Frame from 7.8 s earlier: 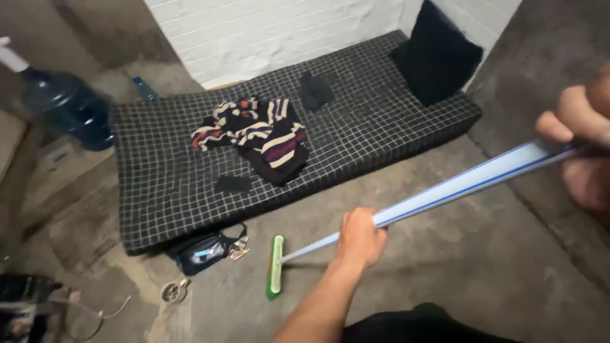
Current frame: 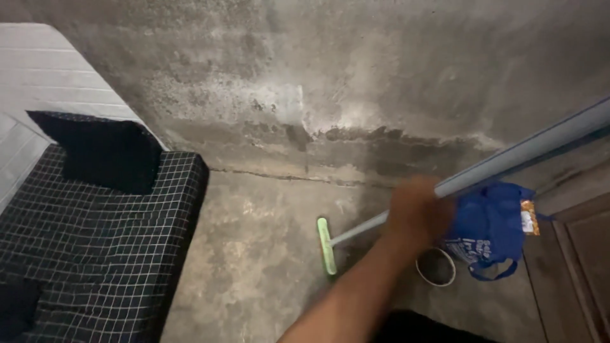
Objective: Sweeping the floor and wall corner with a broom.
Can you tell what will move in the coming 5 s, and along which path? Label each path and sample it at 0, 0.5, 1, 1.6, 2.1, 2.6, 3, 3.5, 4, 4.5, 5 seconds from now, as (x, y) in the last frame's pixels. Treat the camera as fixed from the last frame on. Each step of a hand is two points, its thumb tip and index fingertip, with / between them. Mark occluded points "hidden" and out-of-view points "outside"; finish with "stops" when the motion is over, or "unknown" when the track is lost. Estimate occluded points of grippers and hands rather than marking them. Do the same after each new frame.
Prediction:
broom with pale blue handle and green head: (419, 202) (297, 211) (307, 189) (301, 157) (349, 174) (315, 118) (280, 227) outside outside outside outside
left hand: (450, 195)/(443, 200) (300, 215)/(300, 212) (319, 202)/(315, 200) (314, 175)/(313, 174) (363, 177)/(357, 179) (325, 129)/(321, 144) (211, 186)/(217, 222) unknown

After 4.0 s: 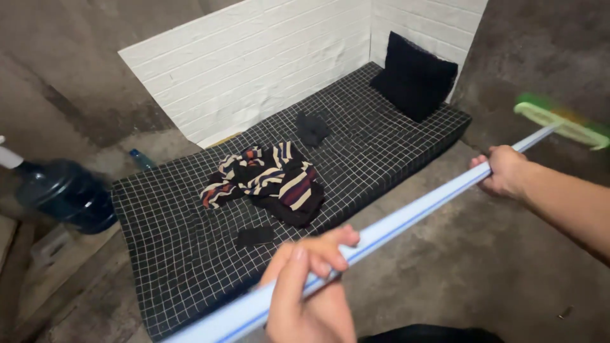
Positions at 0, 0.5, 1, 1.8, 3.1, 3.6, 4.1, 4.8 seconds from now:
broom with pale blue handle and green head: (434, 200) (447, 137) (458, 96) (457, 140) (496, 145) (479, 127) (444, 122) (457, 107)
left hand: (293, 254)/(314, 266) outside/(355, 57) outside/(438, 3) (181, 96)/(231, 142) unknown
right hand: (492, 149)/(487, 153) (521, 162)/(508, 160) (519, 113)/(507, 110) (508, 131)/(494, 132) (498, 125)/(506, 125) (489, 96)/(495, 96) (473, 112)/(474, 114) (481, 99)/(480, 96)

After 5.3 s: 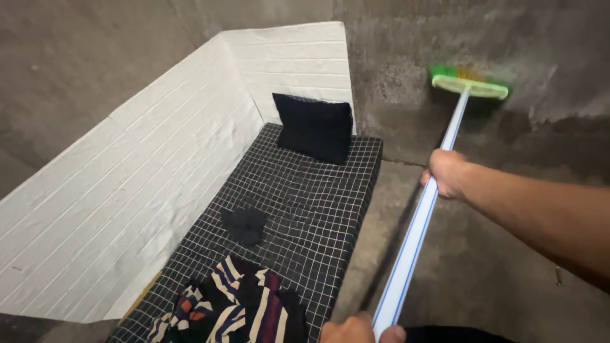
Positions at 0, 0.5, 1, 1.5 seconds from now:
broom with pale blue handle and green head: (432, 189) (435, 192) (437, 198) (453, 179)
right hand: (437, 163)/(432, 159) (435, 167)/(432, 165) (439, 169)/(434, 167) (452, 158)/(444, 160)

